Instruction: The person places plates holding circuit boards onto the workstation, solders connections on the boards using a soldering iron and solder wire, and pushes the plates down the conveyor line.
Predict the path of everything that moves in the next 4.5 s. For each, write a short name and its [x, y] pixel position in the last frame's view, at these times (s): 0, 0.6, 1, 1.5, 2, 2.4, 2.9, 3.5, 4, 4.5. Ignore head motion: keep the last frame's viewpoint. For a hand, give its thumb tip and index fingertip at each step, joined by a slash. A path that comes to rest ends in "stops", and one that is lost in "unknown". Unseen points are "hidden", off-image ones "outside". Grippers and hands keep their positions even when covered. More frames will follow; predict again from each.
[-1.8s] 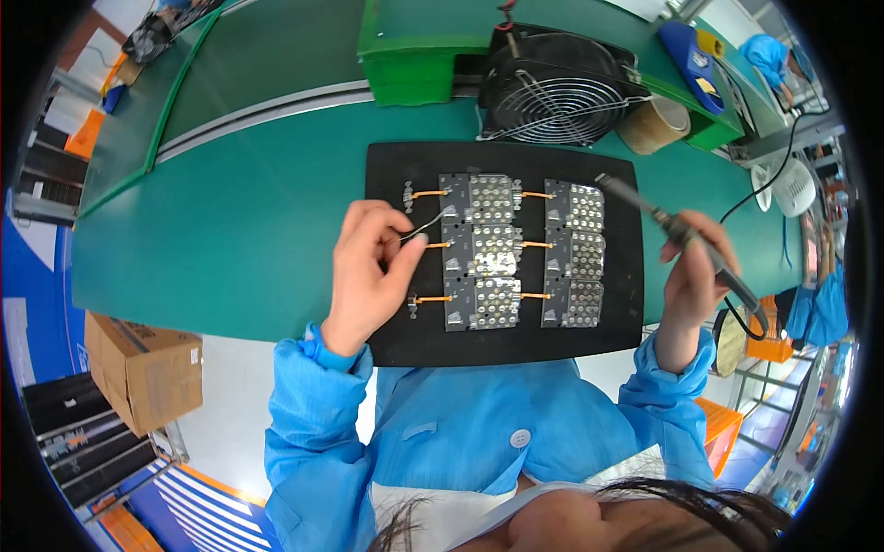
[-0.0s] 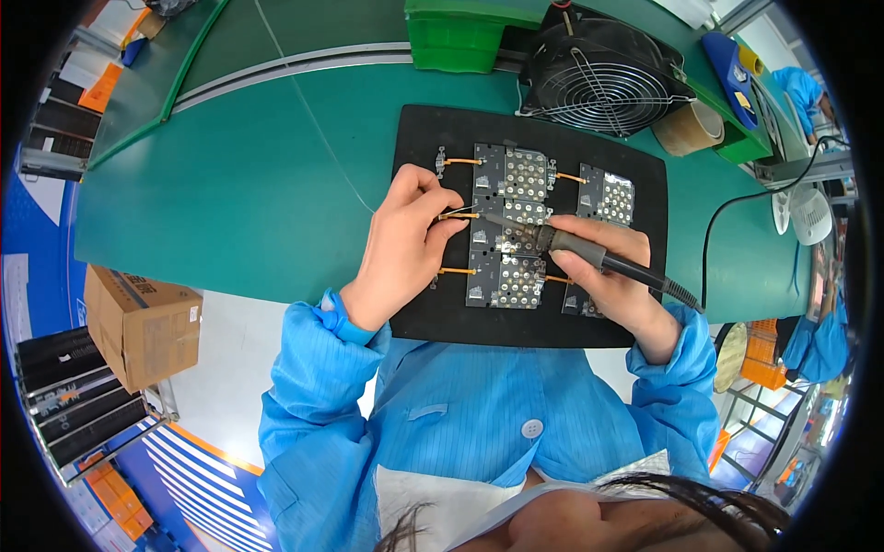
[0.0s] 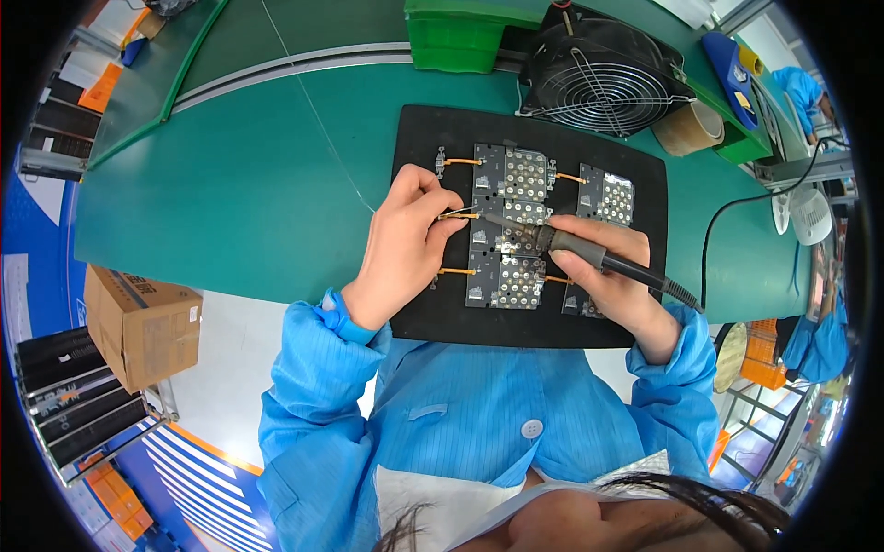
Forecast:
soldering iron: [573, 246] [577, 246] [579, 246] [744, 219] [683, 221] [569, 306] stops
solder wire: [327, 141] [326, 136] [325, 134] [296, 106] [313, 125] [333, 144] [352, 148] [365, 136] [365, 141] [340, 143]
left hand: [453, 219]/[453, 211] [455, 217]/[455, 209] [454, 217]/[454, 207] [409, 234]/[415, 231] [419, 269]/[416, 262] [435, 281]/[434, 275] [441, 280]/[441, 275] [449, 275]/[447, 272] [454, 268]/[452, 262] [458, 267]/[459, 259]

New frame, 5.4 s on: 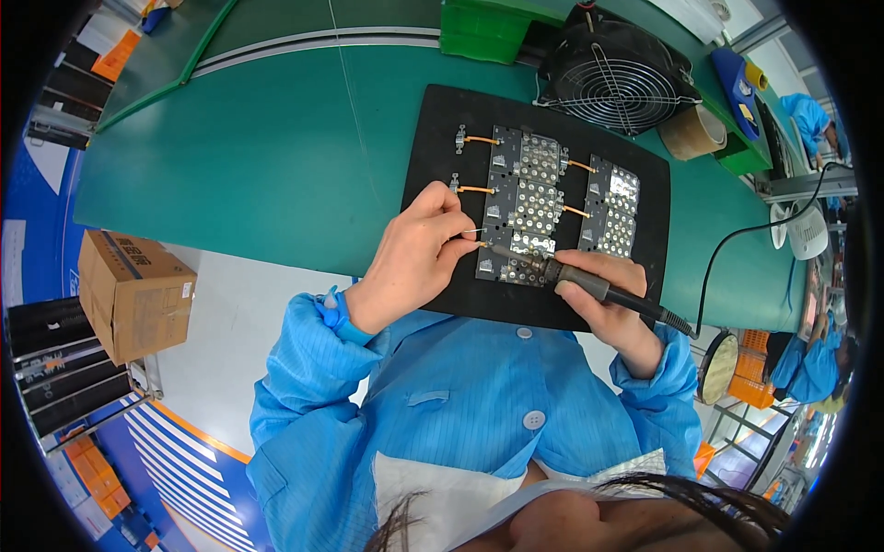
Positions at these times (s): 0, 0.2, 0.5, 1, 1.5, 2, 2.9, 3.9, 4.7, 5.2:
soldering iron: [580, 279] [581, 278] [580, 278] [580, 279] [595, 281] [736, 199] [655, 245] [655, 229] stops
solder wire: [354, 121] [359, 122] [358, 123] [352, 115] [346, 108] [351, 29] [395, 40] [402, 18] [431, 31] [434, 33]
right hand: [559, 290]/[560, 256] [560, 287]/[561, 256] [560, 287]/[561, 255] [558, 290]/[560, 256] [576, 292]/[576, 257] [727, 188]/[737, 172] [631, 259]/[637, 216] [635, 231]/[641, 203] stops

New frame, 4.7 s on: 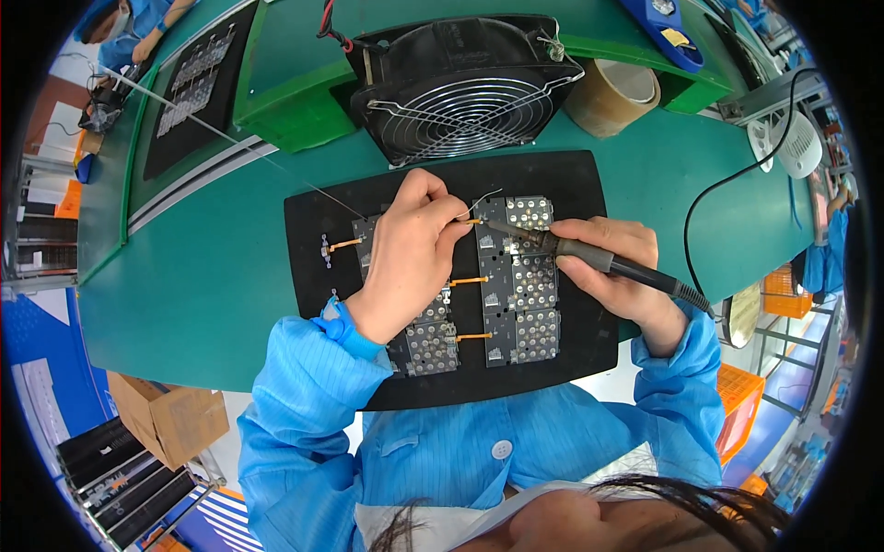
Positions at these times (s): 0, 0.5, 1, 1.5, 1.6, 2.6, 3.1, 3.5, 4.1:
soldering iron: [581, 251] [582, 248] [584, 248] [639, 240] [670, 222] [585, 313] stops
solder wire: [256, 152] [258, 153] [259, 154] [259, 153] [254, 157] [233, 223] [241, 211] [267, 186] [278, 183]
left hand: [460, 227]/[461, 214] [462, 224]/[461, 214] [462, 225]/[463, 212] [461, 223]/[462, 211] [453, 223]/[453, 209] [432, 300]/[432, 296] [446, 294]/[446, 290] [463, 289]/[464, 283] [468, 276]/[468, 267]
right hand: [559, 266]/[557, 227] [557, 263]/[558, 225] [559, 263]/[559, 223] [612, 246]/[611, 211] [654, 224]/[653, 190] [557, 318]/[565, 288] stops

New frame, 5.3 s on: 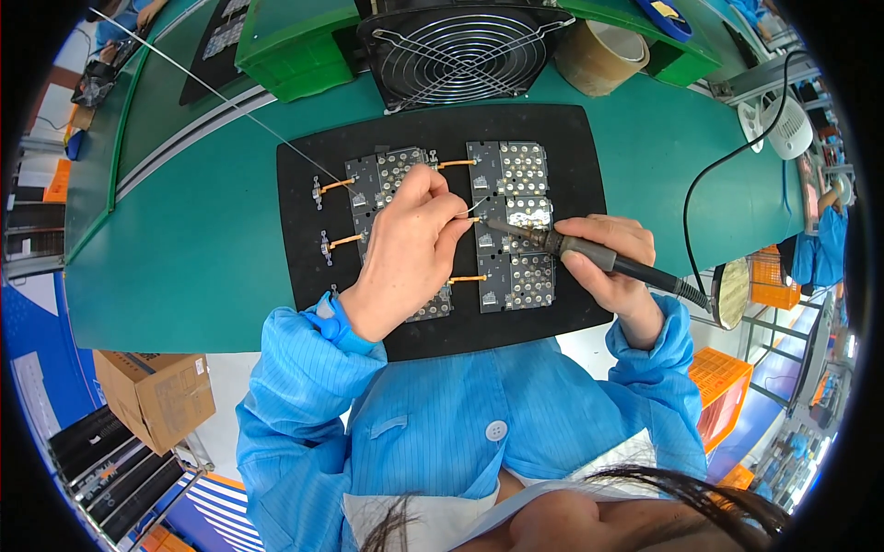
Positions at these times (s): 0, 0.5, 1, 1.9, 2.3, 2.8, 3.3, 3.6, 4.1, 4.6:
soldering iron: [586, 251] [587, 251] [585, 251] [669, 125] [546, 261] [566, 298] [582, 316] stops
solder wire: hidden [265, 127] [267, 132] [247, 153] [268, 153] [229, 208] [239, 185] [242, 188] [262, 161] [265, 169]
right hand: [563, 261]/[563, 224] [564, 262]/[563, 224] [564, 263]/[563, 227] [649, 114]/[649, 86] [528, 294]/[516, 240] [539, 321]/[534, 293] [554, 323]/[560, 289] [553, 322]/[558, 290] unknown

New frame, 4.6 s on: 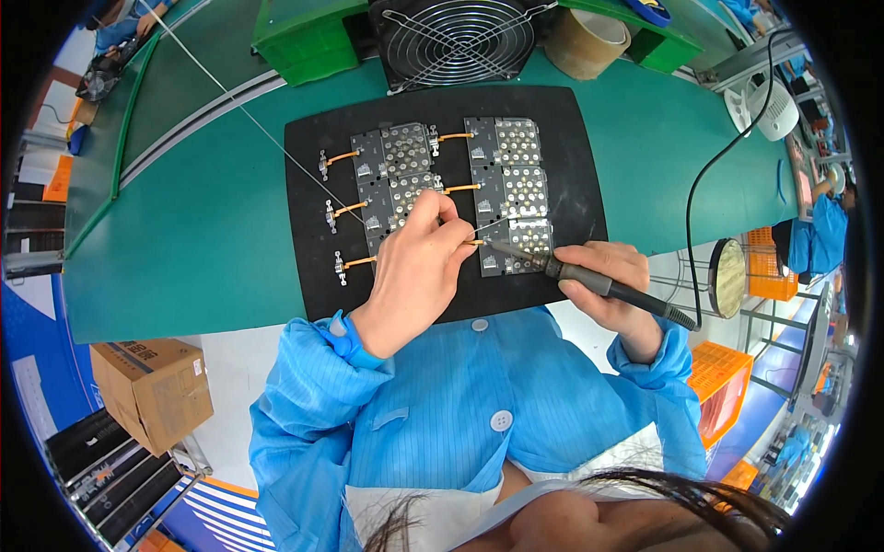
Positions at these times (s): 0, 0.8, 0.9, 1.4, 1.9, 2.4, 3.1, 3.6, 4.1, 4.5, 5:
black plate with circuit boards: [447, 203] [447, 203] [447, 203] [447, 203] [447, 203] [447, 203] [447, 203] [345, 214] [251, 230] [131, 155] [194, 54]
soldering iron: [583, 277] [586, 275] [586, 271] [587, 273] [590, 277] [633, 213] [637, 152] [569, 202] [572, 205] [590, 200] [581, 206]
solder wire: [276, 144] [275, 147] [276, 149] [275, 149] [241, 147] [206, 147] [313, 270] [188, 324] [180, 322] [65, 246] [138, 143]
right hand: [559, 286]/[561, 250] [559, 286]/[561, 249] [559, 282]/[562, 246] [561, 282]/[561, 249] [565, 288]/[564, 254] [609, 213]/[612, 182] [624, 154]/[623, 131] [553, 217]/[551, 192] [553, 220]/[551, 196] [575, 213]/[574, 189] [563, 217]/[567, 194]

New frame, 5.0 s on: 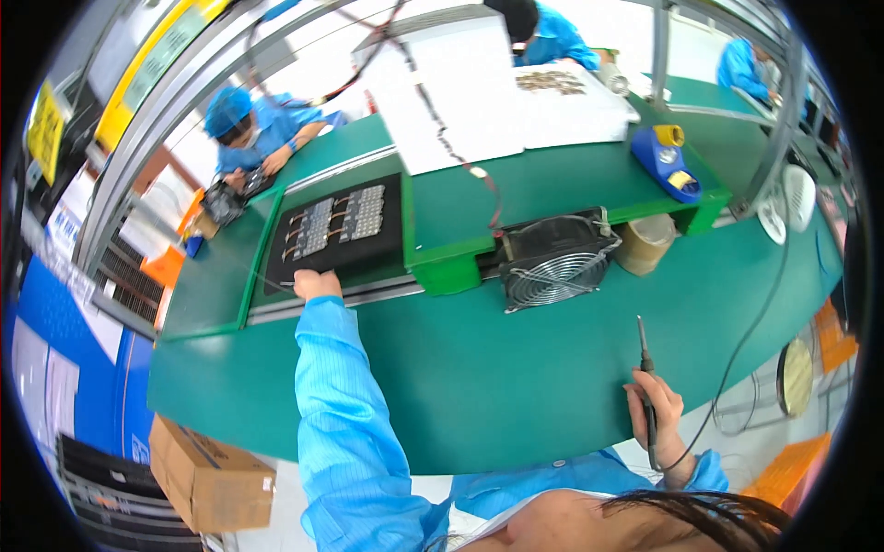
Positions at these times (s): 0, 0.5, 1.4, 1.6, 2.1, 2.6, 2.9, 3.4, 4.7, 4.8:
black plate with circuit boards: [336, 228] [372, 220] [446, 220] stops
soldering iron: [648, 379] [644, 386] [643, 379] [642, 378] [628, 386] [602, 399] stops
solder wire: [269, 282] hidden hidden [309, 285] [337, 311] [355, 312] [358, 316] [358, 307] [358, 315] [358, 316]
left hand: [318, 261]/[311, 266] [334, 247]/[346, 240] [340, 294]/[351, 303] [359, 321]/[365, 343] [451, 401]/[444, 389] [548, 442]/[576, 412] [552, 439]/[580, 408] [548, 435]/[569, 401] [558, 444]/[579, 413] [558, 444]/[580, 414]
right hand: [635, 390]/[637, 373] [628, 395]/[632, 376] [625, 391]/[632, 368] [625, 389]/[631, 368] [610, 400]/[616, 376] [582, 419]/[577, 395] [592, 414]/[583, 395] [593, 412]/[582, 394] [586, 417]/[579, 398] [586, 417]/[578, 398]

